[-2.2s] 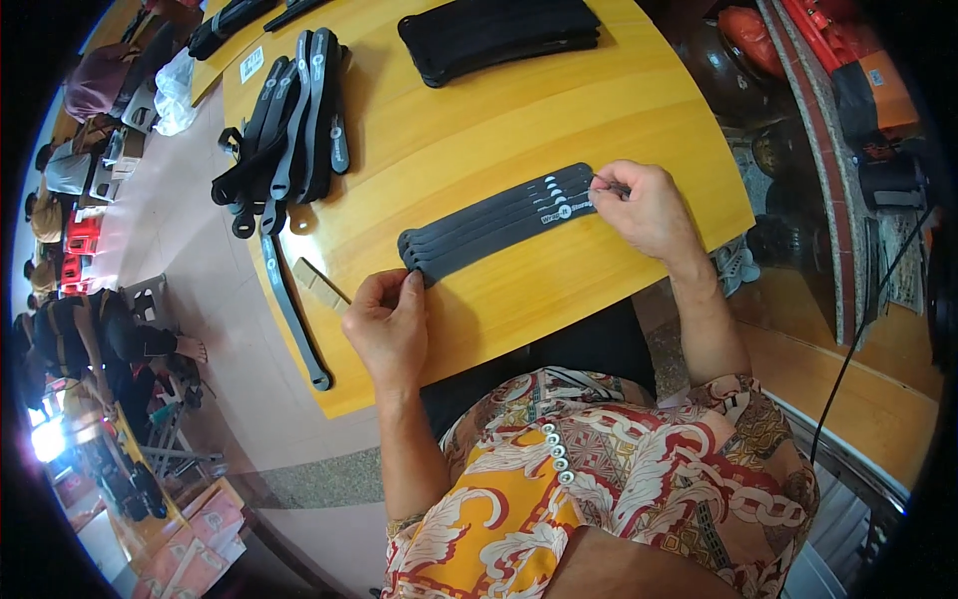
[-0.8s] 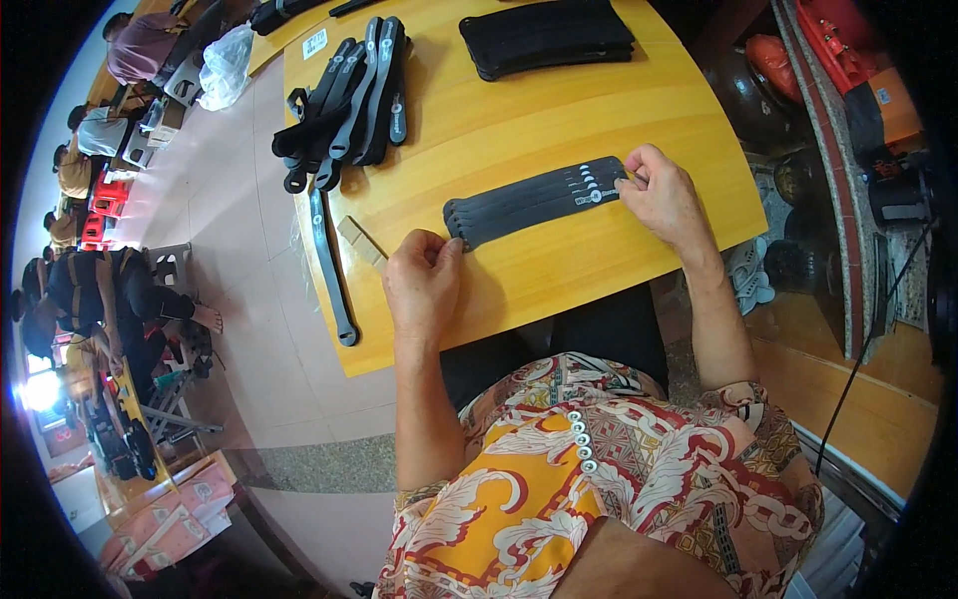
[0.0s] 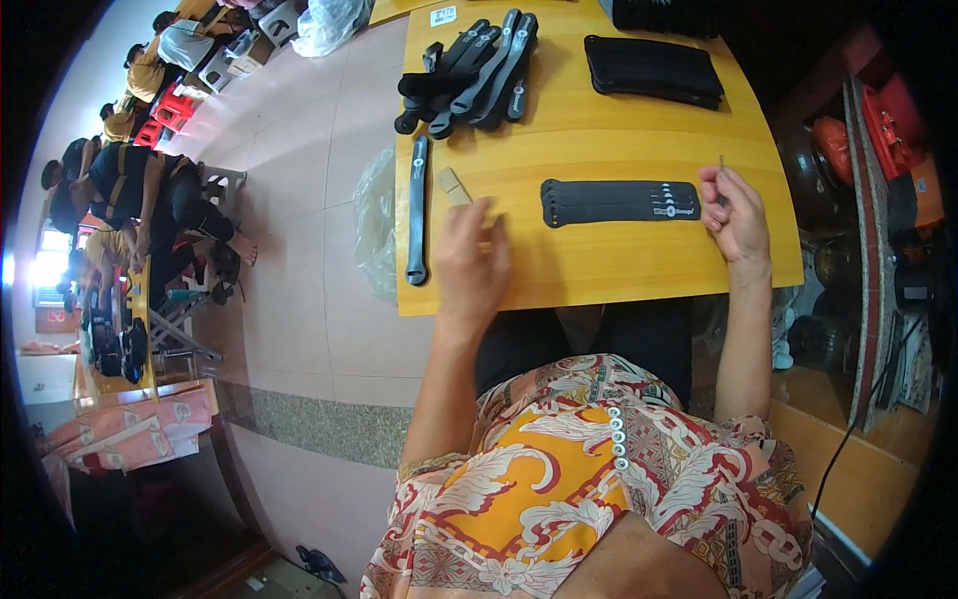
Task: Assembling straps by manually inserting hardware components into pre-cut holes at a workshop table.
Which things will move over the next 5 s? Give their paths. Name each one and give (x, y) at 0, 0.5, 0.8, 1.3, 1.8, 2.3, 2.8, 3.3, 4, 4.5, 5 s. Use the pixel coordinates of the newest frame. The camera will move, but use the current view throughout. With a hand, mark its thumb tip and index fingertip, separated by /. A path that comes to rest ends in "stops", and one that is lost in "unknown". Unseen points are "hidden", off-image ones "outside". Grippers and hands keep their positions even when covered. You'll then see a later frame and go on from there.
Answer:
black strap with white logo: (418, 210) (406, 221) (533, 236) (500, 238) (499, 246) (506, 248) (503, 236) (516, 234) (500, 231) (506, 257) (472, 241)
thin metal pick tool: (721, 168) (650, 251) (582, 296) (512, 335) (506, 326) (509, 327) (509, 323) (510, 329) (508, 329) (507, 330) (513, 335)
left hand: (498, 221)/(493, 205) (415, 271)/(401, 280) (481, 296)/(489, 274) (461, 273)/(497, 254) (464, 282)/(495, 261) (475, 283)/(499, 265) (485, 286)/(498, 264) (498, 292)/(503, 269) (492, 295)/(488, 272) (477, 284)/(506, 275) (486, 269)/(504, 273)
right hand: (719, 175)/(705, 176) (649, 258)/(635, 253) (590, 299)/(576, 292) (529, 344)/(526, 336) (523, 334)/(524, 330) (531, 333)/(528, 330) (526, 330)/(519, 323) (529, 338)/(529, 336) (524, 345)/(524, 343) (519, 341)/(516, 334) (529, 343)/(526, 344)

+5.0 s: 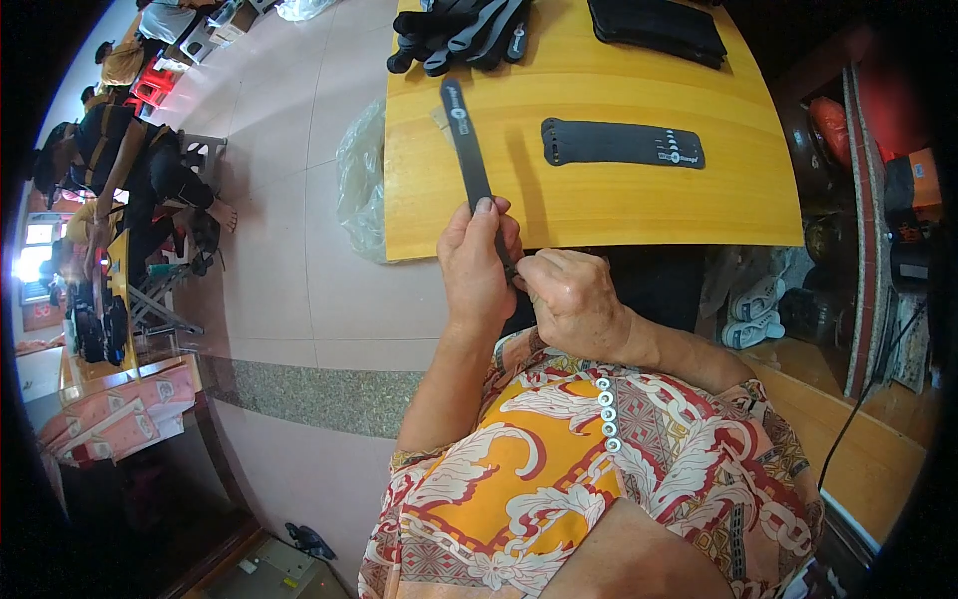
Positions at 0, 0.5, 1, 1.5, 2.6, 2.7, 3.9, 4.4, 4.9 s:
black strap with white logo: (473, 172) (464, 187) (470, 217) (455, 216) (463, 211) (463, 210) (454, 194) (480, 163) (457, 194)
thin metal pick tool: (515, 276) (500, 282) (477, 291) (454, 292) (455, 277) (454, 276) hidden (463, 227) (480, 163)
left hand: (487, 202)/(507, 208) (470, 215)/(490, 213) (464, 290)/(462, 261) (467, 296)/(447, 269) (457, 288)/(423, 248) (454, 288)/(418, 247) (434, 270)/(429, 243) (472, 256)/(494, 249) (479, 259)/(497, 243)
right hand: (532, 284)/(530, 285) (525, 302)/(515, 282) (494, 281)/(479, 282) (470, 278)/(455, 281) (467, 265)/(452, 274) (466, 268)/(451, 277) (452, 260)/(453, 247) (486, 233)/(471, 219) (501, 164)/(494, 146)

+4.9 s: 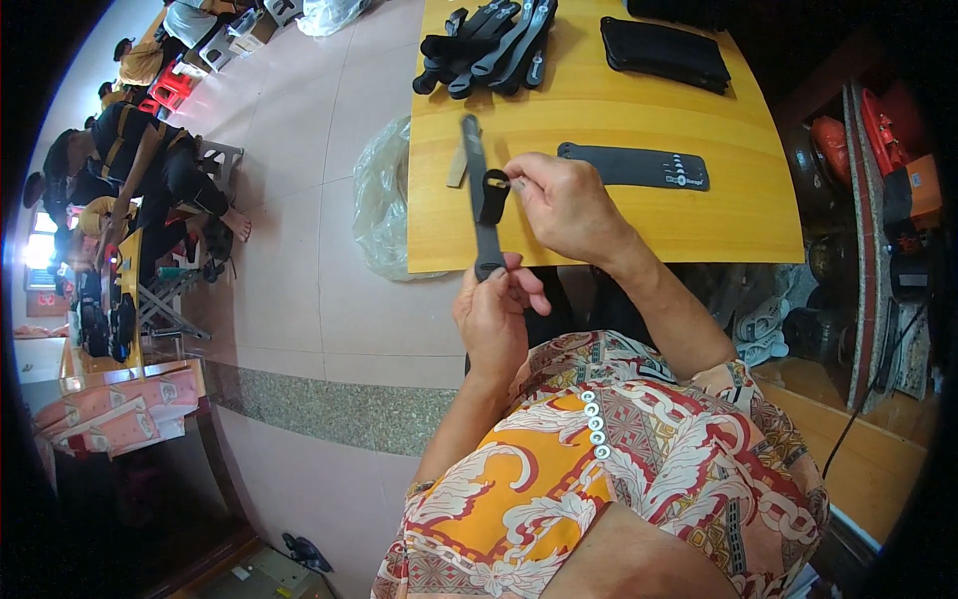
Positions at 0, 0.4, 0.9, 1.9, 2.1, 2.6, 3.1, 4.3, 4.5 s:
black strap with white logo: (482, 210) (476, 177) (479, 239) (521, 223) (524, 232) (514, 222) (518, 230) (507, 216) (500, 216)
black strap with white logo: (493, 198) (486, 250) (470, 203) (696, 114) (667, 97) (643, 94) stops
thin metal pick tool: (504, 181) (515, 248) (568, 169) (623, 85) (592, 88) (563, 264) (551, 303) (561, 296) (559, 297)
left hand: (500, 272)/(518, 258) (496, 271)/(513, 247) (498, 287)/(518, 274) (494, 307)/(516, 296) (497, 301)/(515, 300) (510, 289)/(529, 290) (521, 297)/(533, 292) (546, 291)/(550, 299) (551, 292)/(549, 304)
right hand: (524, 184)/(517, 166) (509, 280)/(470, 225) (460, 171)/(472, 169) (634, 87)/(635, 91) (597, 88)/(602, 90) (581, 268)/(573, 258) (568, 310)/(562, 300) (576, 304)/(573, 301) (570, 306)/(564, 299)

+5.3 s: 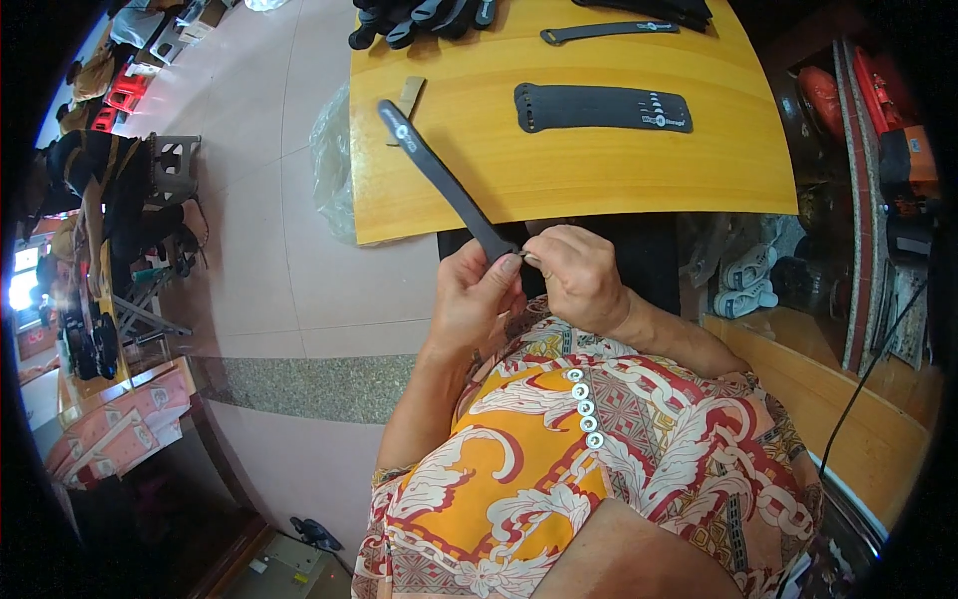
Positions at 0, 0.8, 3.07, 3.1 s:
black strap with white logo: (446, 183) (469, 190) (436, 193) (437, 192)
left hand: (514, 256)/(517, 260) (512, 277)/(511, 283) (455, 278)/(430, 244) (453, 277)/(427, 242)
right hand: (536, 254)/(533, 248) (539, 272)/(538, 261) (465, 283)/(457, 261) (465, 282)/(457, 262)

